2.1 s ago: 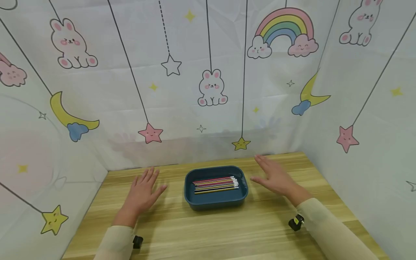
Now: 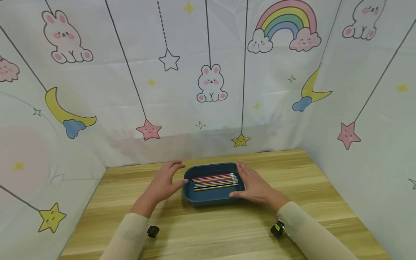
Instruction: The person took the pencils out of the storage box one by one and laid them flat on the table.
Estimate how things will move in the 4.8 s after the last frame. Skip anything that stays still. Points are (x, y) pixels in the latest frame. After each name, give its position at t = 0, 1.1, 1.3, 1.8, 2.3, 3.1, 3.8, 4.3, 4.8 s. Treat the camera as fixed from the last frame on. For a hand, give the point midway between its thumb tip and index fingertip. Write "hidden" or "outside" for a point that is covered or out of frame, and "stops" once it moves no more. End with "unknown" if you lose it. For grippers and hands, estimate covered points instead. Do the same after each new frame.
yellow pencil: (216, 188) (216, 188) (216, 188) (216, 187) (217, 187) (218, 188) (211, 179) (203, 175) (184, 174)
left hand: (184, 173) (224, 181) (224, 183) (221, 185) (220, 187) (221, 187) (216, 178) (206, 175) (187, 173)

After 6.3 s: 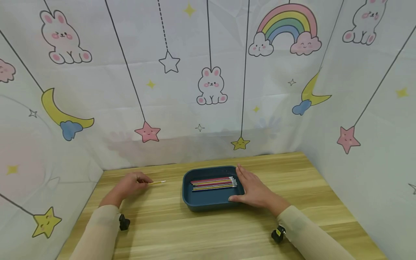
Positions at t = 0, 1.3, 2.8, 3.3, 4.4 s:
left hand: (148, 183) (149, 184) (203, 171) (216, 175) (220, 186)

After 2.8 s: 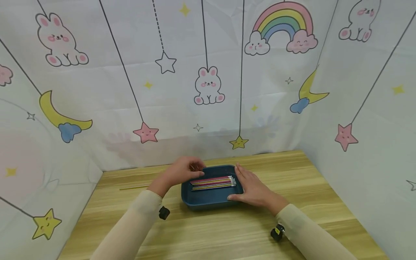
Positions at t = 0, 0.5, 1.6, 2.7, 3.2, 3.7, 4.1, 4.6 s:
dark blue pencil: (214, 188) (214, 188) (214, 188) (215, 190) (214, 190) (215, 185) (212, 182) (205, 178)
left hand: (201, 171) (215, 174) (219, 186) (218, 189) (218, 188) (218, 184) (217, 181) (209, 176)

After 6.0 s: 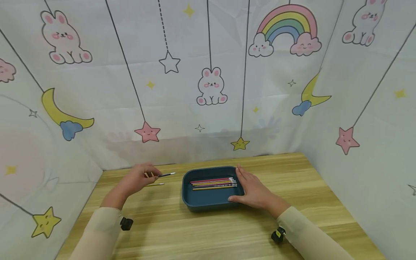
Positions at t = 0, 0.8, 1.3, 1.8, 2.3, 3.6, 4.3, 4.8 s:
dark blue pencil: (153, 177) (137, 185) (138, 188) stops
left hand: (157, 177) (142, 183) (144, 186) (145, 187) (146, 187) (157, 175) (197, 175) (211, 183)

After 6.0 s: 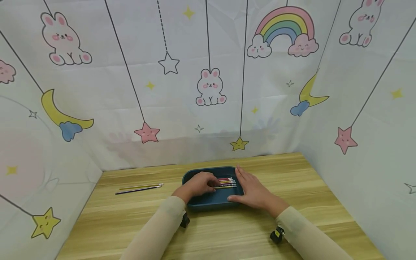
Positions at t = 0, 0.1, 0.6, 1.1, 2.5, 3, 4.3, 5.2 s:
yellow pencil: (214, 188) (214, 188) (215, 190) (215, 190) (208, 183) (193, 178) (148, 187) (137, 194)
left hand: (214, 187) (214, 187) (215, 189) (215, 190) (207, 182) (192, 179) (148, 187) (137, 194)

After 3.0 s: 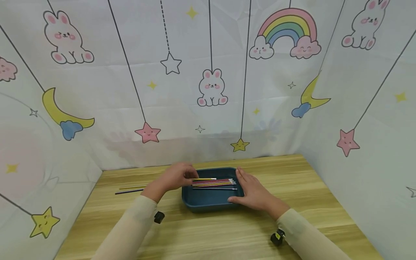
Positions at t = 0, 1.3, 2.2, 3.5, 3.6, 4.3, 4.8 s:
yellow pencil: (194, 179) (148, 187) (137, 194) stops
left hand: (192, 180) (148, 187) (137, 194) (139, 192) (139, 192) (141, 188) (164, 176)

